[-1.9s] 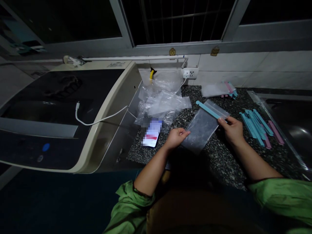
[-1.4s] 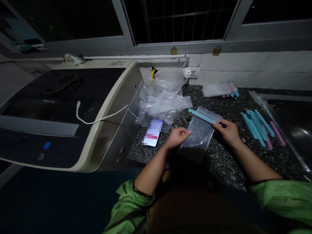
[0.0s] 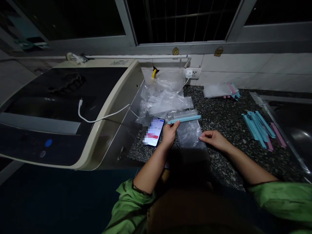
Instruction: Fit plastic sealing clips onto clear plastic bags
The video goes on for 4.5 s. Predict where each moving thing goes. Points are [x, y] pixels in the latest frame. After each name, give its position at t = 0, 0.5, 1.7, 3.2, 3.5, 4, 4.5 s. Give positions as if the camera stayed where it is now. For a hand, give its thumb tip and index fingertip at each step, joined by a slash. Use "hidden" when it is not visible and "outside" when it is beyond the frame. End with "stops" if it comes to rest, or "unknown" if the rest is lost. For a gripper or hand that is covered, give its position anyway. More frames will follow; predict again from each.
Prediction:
blue sealing clip: [185, 120] [181, 117] [192, 127] [244, 83] [239, 83] [235, 84] [235, 85]
large clear plastic bag: [190, 135] [188, 133] [192, 140] [226, 87] [223, 86] [220, 87] [220, 88]
left hand: [181, 121]/[179, 121] [176, 119]/[176, 118] [190, 127]/[188, 128] [213, 94]/[211, 91] [219, 94]/[213, 90] [221, 98]/[214, 93] unknown
right hand: [198, 138]/[202, 141] [200, 145]/[204, 147] [205, 130]/[204, 128] [240, 94]/[246, 96] [237, 92]/[243, 94] [232, 93]/[237, 95] [233, 90]/[235, 93]

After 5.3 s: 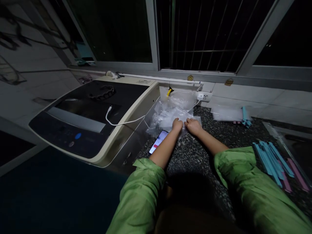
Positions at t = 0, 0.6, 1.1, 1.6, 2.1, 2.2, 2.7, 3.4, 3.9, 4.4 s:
small clear plastic bag: [184, 124] [192, 123] [205, 144] [202, 154] [200, 146] [201, 146] [205, 153] [208, 162] stops
left hand: [181, 122]/[180, 117] [184, 128]/[183, 123] [196, 137]/[195, 134] [203, 151]/[202, 148] [199, 143]/[197, 141] [199, 143]/[196, 142] [201, 148]/[199, 144] [201, 151]/[199, 154] [197, 143]/[196, 140] [203, 157]/[200, 160]
right hand: [187, 124]/[186, 124] [200, 124]/[198, 124] [214, 144]/[215, 146] [209, 149]/[210, 153] [208, 149]/[209, 151] [209, 148]/[210, 152] [211, 149]/[213, 152] [210, 155]/[213, 158] stops

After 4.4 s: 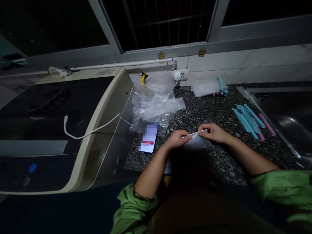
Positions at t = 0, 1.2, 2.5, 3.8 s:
small clear plastic bag: [196, 140] [188, 137] [185, 130] [190, 131]
left hand: [193, 137]/[191, 140] [190, 128]/[187, 130] [183, 124]/[181, 126] [191, 130]/[188, 132]
right hand: [197, 134]/[199, 136] [195, 133]/[196, 133] [189, 140]/[194, 140] [196, 129]/[196, 127]

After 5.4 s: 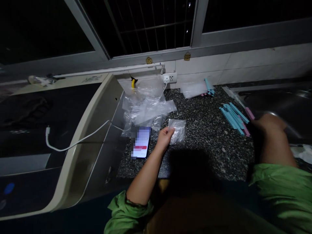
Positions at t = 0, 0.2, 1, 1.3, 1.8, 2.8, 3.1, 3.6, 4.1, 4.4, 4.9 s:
small clear plastic bag: [177, 131] [178, 132] [180, 135] [179, 136] [179, 135] [176, 136] [176, 136] [177, 136] stops
pink sealing clip: hidden [251, 110] [186, 120] [179, 126] [177, 129] [172, 130] [174, 131] [178, 128] stops

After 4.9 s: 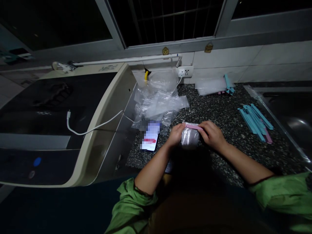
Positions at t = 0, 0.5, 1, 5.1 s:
pink sealing clip: [194, 127] [194, 127] [194, 127] [187, 122]
right hand: [198, 129]/[196, 127] [199, 129]/[196, 128] [199, 129]/[197, 127] [191, 121]/[190, 119]

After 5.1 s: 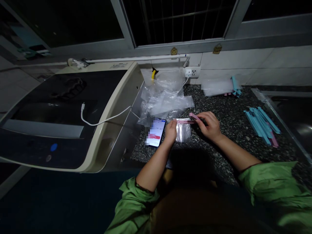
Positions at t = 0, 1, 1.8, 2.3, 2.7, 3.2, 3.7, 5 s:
pink sealing clip: [192, 120] [194, 120] [198, 120] [199, 119] [200, 119] [201, 117] [202, 117] [204, 119]
right hand: [196, 120]/[195, 118] [200, 118]/[199, 116] [203, 118]/[203, 117] [205, 118]/[205, 116] [206, 118]/[207, 115] [210, 115]/[210, 113] [212, 114]/[212, 113] [199, 121]/[199, 120]

